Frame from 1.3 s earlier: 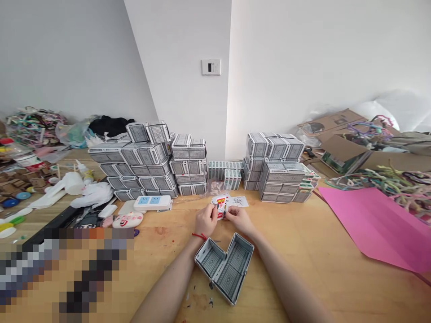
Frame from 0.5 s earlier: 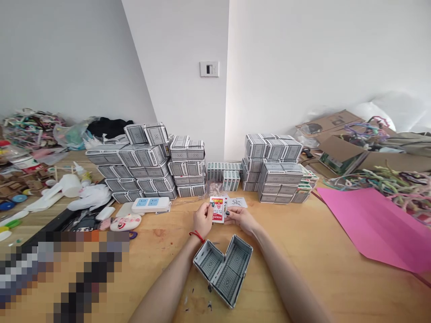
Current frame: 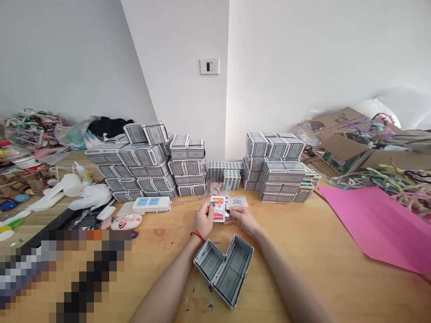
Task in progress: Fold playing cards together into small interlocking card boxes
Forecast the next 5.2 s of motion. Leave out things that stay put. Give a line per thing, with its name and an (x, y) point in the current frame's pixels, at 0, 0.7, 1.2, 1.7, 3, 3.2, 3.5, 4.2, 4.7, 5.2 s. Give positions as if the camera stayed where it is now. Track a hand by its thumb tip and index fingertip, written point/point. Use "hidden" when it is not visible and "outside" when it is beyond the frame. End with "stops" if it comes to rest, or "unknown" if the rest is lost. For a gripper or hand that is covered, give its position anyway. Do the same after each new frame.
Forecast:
red-and-white joker card held with other playing cards: (218, 209) (222, 209) (222, 211) (222, 211) (223, 208) (223, 209) (222, 208) (226, 203) stops
black smartphone: (91, 280) (91, 280) (98, 273) (99, 272) (112, 262) stops
left hand: (213, 207)/(213, 213) (199, 215)/(199, 217) (112, 271)/(81, 265) (117, 261)/(86, 256) (211, 212)/(213, 210) (220, 208)/(223, 215) (216, 216)/(219, 215) (104, 303)/(103, 288) (104, 303)/(100, 284) (121, 279)/(108, 264)
right hand: (227, 212)/(225, 214) (228, 212)/(227, 214) (227, 213)/(226, 214) (227, 213)/(227, 215) (228, 211)/(227, 212) (229, 211)/(228, 212) (229, 211)/(228, 213) (231, 206)/(229, 205) stops

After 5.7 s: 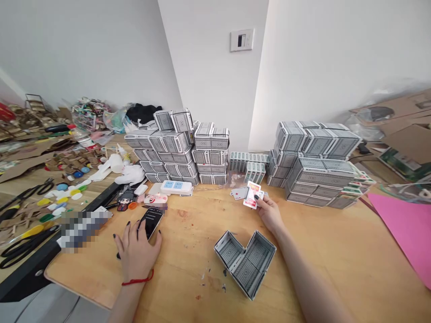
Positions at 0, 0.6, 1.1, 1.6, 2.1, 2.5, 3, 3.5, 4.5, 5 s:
left hand: (157, 233)/(147, 220) (159, 230)/(152, 219) (158, 232)/(148, 224) (156, 234)/(148, 227) (156, 234)/(145, 226) (159, 231)/(149, 223) (154, 236)/(145, 227) (155, 234)/(147, 227) (151, 240)/(144, 230) (157, 236)/(149, 225)

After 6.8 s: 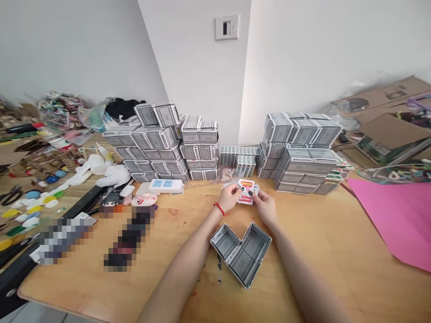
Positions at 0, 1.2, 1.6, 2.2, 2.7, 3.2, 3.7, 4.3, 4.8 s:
left hand: (242, 190)/(241, 195) (239, 190)/(236, 198) (236, 189)/(235, 196) (237, 189)/(237, 196) (239, 192)/(235, 200) (239, 191)/(235, 198) (242, 192)/(240, 197) (243, 192)/(241, 199) (240, 191)/(238, 185)

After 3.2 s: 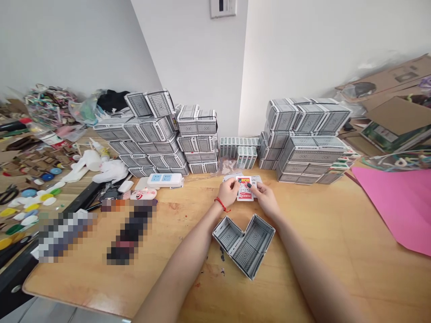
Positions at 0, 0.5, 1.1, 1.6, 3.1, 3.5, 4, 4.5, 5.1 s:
red-and-white joker card held with other playing cards: (244, 188) (247, 182) (248, 179) (247, 185) (244, 187) stops
left hand: (240, 183)/(236, 190) (243, 184)/(242, 189) (244, 184)/(243, 191) (241, 183)/(239, 177) (241, 185)/(241, 185) (242, 187)/(241, 187) (241, 185)/(241, 185) stops
right hand: (250, 187)/(247, 188) (257, 184)/(255, 185) (254, 186)/(249, 185) (251, 187)/(250, 192) (251, 188)/(253, 195) (254, 186)/(257, 197) (252, 187)/(251, 195) (252, 188)/(255, 199) (253, 187)/(253, 198)

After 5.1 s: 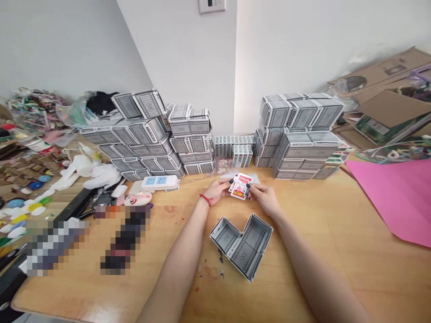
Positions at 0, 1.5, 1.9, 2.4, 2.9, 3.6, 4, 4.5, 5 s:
left hand: (233, 183)/(238, 181) (237, 180)/(237, 182) (237, 181)/(235, 186) (238, 182)/(240, 186) (238, 182)/(239, 188) (238, 183)/(237, 190) (239, 183)/(236, 190) (240, 184)/(238, 182) (242, 186)/(241, 185)
right hand: (250, 186)/(250, 197) (248, 186)/(248, 196) (247, 188)/(248, 199) (251, 185)/(249, 193) (251, 185)/(250, 194) (253, 184)/(251, 192) (253, 183)/(250, 187) (250, 184)/(250, 183) (255, 181)/(252, 181)

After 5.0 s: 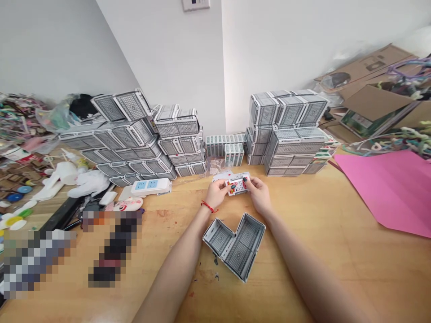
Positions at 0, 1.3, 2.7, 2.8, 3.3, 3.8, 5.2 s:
red-and-white joker card held with other playing cards: (238, 184) (235, 186) (235, 191) (235, 191) (235, 190) (233, 192) (229, 197)
left hand: (234, 186)/(234, 184) (228, 182)/(228, 175) (229, 185)/(229, 184) (229, 186)/(229, 184) (227, 186)/(226, 184) (226, 187)/(228, 186) (227, 186)/(229, 189)
right hand: (247, 180)/(244, 180) (241, 183)/(242, 183) (241, 185)/(243, 185) (241, 185)/(243, 185) (241, 187)/(244, 185) (238, 188)/(240, 185) (234, 188)/(232, 190)

